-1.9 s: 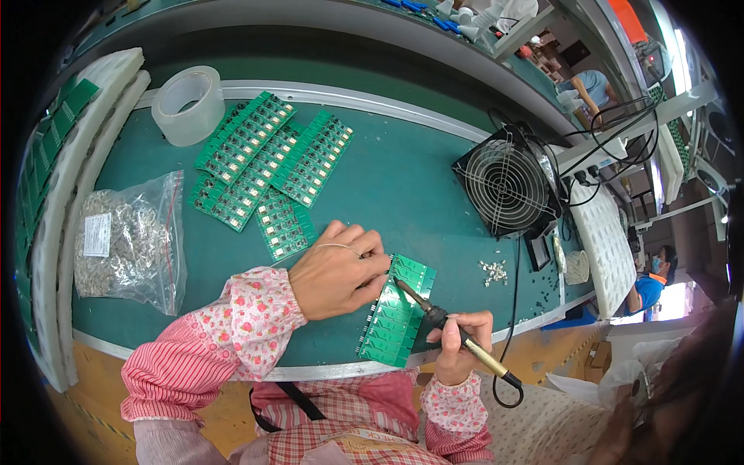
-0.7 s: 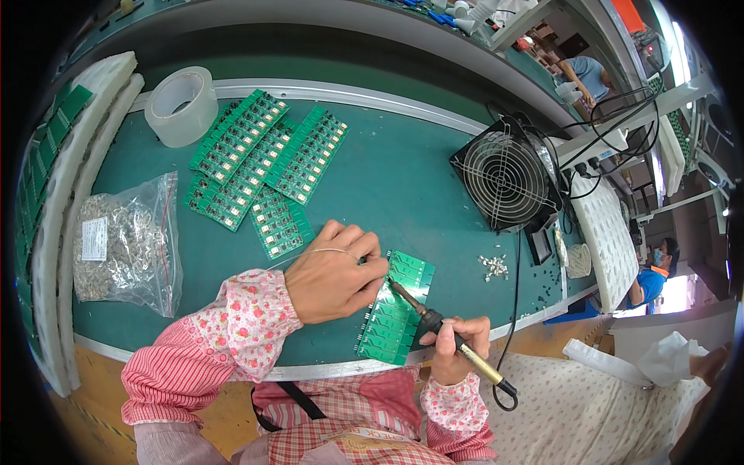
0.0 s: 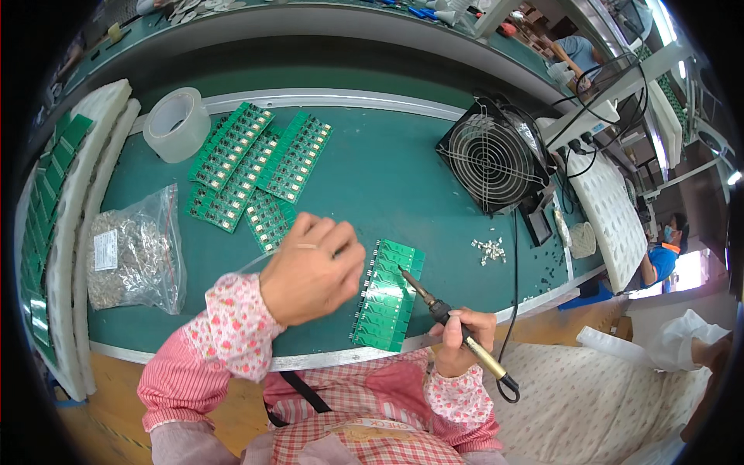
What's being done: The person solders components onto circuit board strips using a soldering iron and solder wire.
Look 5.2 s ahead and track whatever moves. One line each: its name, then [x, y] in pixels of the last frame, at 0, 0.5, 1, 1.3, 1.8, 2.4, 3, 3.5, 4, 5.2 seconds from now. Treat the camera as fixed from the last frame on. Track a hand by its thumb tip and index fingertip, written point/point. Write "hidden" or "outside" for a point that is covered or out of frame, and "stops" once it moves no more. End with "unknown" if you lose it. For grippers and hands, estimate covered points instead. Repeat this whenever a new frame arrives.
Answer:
soldering iron: [453, 324] [423, 338] [452, 308] [449, 310] [446, 311] [451, 309] [446, 309] [446, 308] [449, 313] [446, 323]
solder wire: [295, 246] [302, 339] [269, 287] [271, 290] [275, 291] [276, 282] [278, 286] stops
left hand: [354, 276]/[351, 266] [357, 347]/[344, 347] [345, 289]/[333, 300] [347, 291]/[338, 302] [351, 290]/[342, 300] [352, 281]/[341, 292] [357, 284]/[346, 295] [359, 284]/[346, 294] [358, 287]/[346, 296] [355, 291]/[344, 299]
right hand: [444, 317]/[457, 312] [415, 341]/[406, 332] [451, 300]/[455, 299] [446, 303]/[453, 300] [444, 302]/[451, 300] [445, 305]/[451, 301] [443, 302]/[449, 299] [442, 303]/[448, 299] [447, 306]/[453, 303] [442, 316]/[450, 313]

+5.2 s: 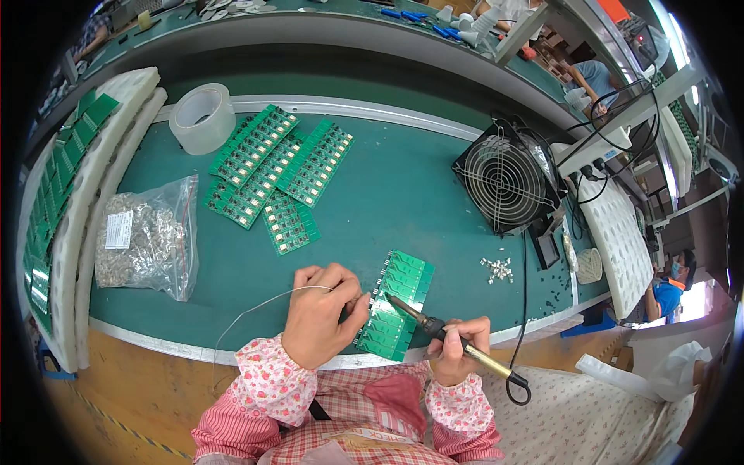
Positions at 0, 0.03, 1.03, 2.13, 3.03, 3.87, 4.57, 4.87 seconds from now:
right hand: [448, 330]/[455, 328] [445, 330]/[454, 328] [456, 329]/[460, 327] [450, 330]/[456, 330] [451, 329]/[457, 330] [432, 336]/[442, 337] [448, 334]/[454, 335] [439, 334]/[446, 334]

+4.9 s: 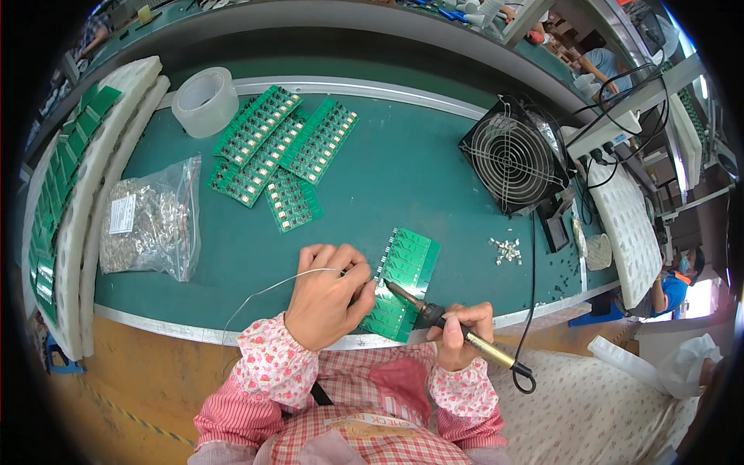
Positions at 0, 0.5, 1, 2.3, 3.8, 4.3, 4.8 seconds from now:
soldering iron: [450, 324] [450, 327] [454, 326] [446, 335] stops
right hand: [445, 315]/[453, 316] [442, 318]/[451, 316] [454, 319]/[459, 318] [444, 325]/[452, 326] [442, 325]/[450, 325] stops

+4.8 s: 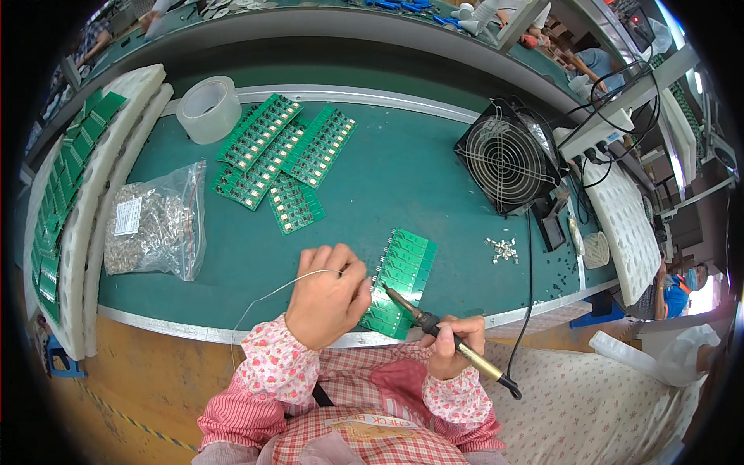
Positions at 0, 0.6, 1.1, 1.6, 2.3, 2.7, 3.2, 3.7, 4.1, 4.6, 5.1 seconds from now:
soldering iron: [445, 335] [423, 348] [440, 323] [470, 320] [451, 315] [451, 315] [458, 317] [453, 318] [451, 321] [458, 322] [452, 322]
solder wire: [295, 278] [332, 339] [292, 327] [280, 275] stops
left hand: [364, 286]/[358, 282] [378, 353]/[372, 350] [340, 327]/[331, 334] [349, 283]/[341, 293] [352, 285]/[343, 295] [354, 284]/[343, 295] [352, 284]/[342, 296] [354, 287]/[345, 297] [356, 287]/[347, 296] [354, 286]/[343, 297] [360, 289]/[348, 297]
right hand: [438, 327]/[447, 326] [398, 352]/[397, 341] [399, 339]/[422, 309] [445, 316]/[460, 298] [446, 307]/[453, 303] [445, 308]/[452, 305] [452, 311]/[459, 308] [448, 310]/[455, 309] [447, 312]/[454, 310] [455, 313]/[460, 311] [448, 313]/[455, 312]

